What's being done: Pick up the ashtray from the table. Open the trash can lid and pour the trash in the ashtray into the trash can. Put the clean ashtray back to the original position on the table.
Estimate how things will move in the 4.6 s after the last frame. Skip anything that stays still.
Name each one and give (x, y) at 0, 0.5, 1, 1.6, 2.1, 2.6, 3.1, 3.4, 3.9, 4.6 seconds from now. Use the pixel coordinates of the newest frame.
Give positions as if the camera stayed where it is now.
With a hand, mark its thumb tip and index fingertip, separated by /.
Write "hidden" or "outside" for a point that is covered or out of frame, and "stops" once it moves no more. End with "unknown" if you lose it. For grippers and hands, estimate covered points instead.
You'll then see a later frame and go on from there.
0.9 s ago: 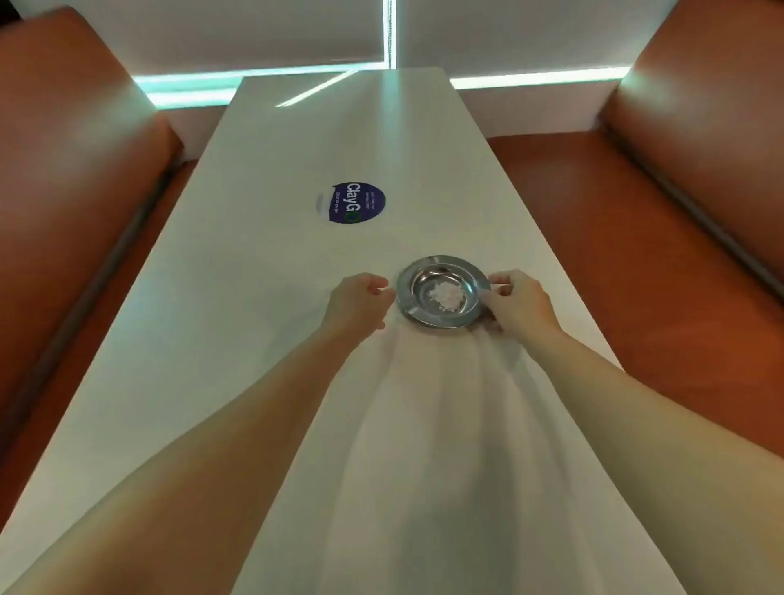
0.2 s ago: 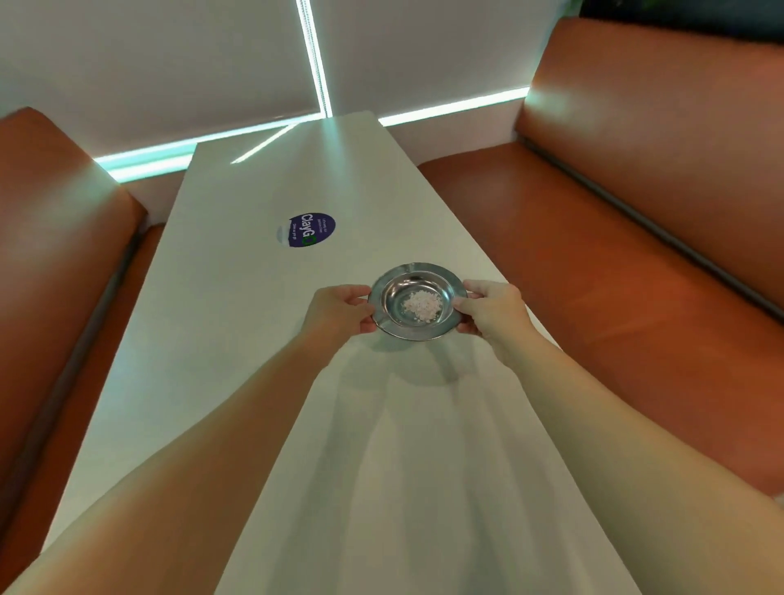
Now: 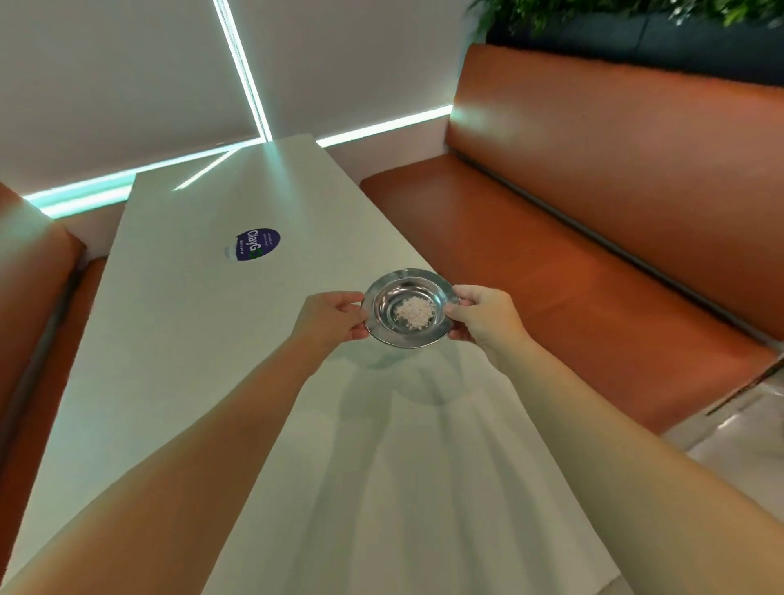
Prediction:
round metal ashtray: (410, 308) (642, 348) (741, 440) (628, 511) (578, 508) (547, 489) (529, 492) (534, 487) (540, 492) (605, 427)
white trash can lid: hidden (578, 474) (578, 474) (578, 474) (543, 464) (527, 441) (533, 443) (532, 442) (527, 442) (575, 477)
pile of white scraps: (415, 313) (647, 354) (745, 446) (631, 512) (580, 510) (552, 491) hidden hidden hidden hidden
left hand: (366, 313)/(361, 297) (600, 348)/(577, 322) (693, 439)/(670, 413) (568, 497)/(545, 474) (540, 482)/(505, 456) (513, 454)/(500, 443) (516, 459)/(516, 454) (515, 459)/(515, 452) (513, 457)/(505, 448) (569, 428)/(568, 417)
right hand: (445, 310)/(437, 295) (690, 359)/(676, 343) outside/(772, 431) (662, 516)/(652, 500) (602, 510)/(597, 500) (565, 492)/(559, 483) (548, 484)/(537, 478) (551, 490)/(537, 487) (558, 486)/(544, 487) (632, 423)/(636, 420)

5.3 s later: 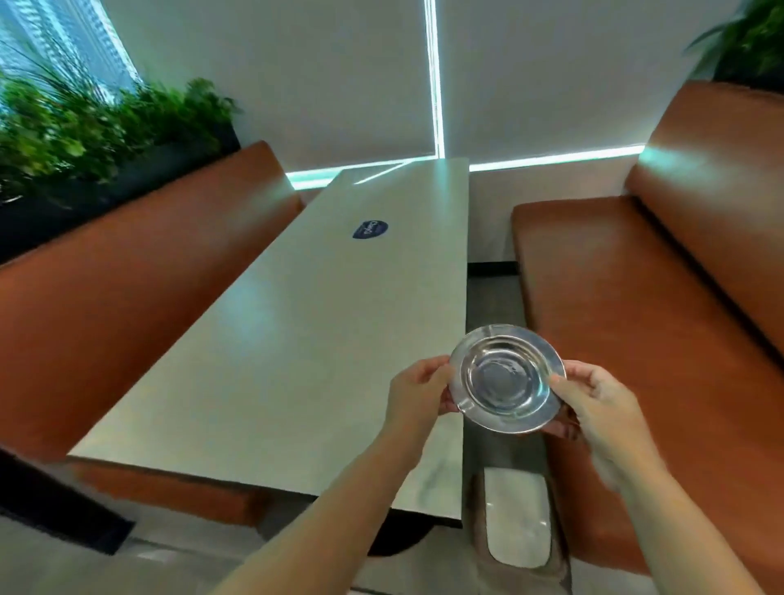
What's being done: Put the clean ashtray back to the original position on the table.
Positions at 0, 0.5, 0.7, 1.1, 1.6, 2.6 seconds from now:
round metal ashtray: (506, 378) (319, 288) (308, 274) (331, 235) (364, 224) (371, 229)
left hand: (453, 367)/(463, 362) (279, 280)/(289, 276) (274, 267)/(283, 263) (306, 232)/(314, 230) (345, 224)/(348, 223) (353, 225)/(355, 228)
right hand: (546, 373)/(546, 366) (348, 279)/(352, 274) (331, 266)/(338, 263) (345, 228)/(351, 226) (376, 223)/(377, 220) (384, 228)/(385, 229)

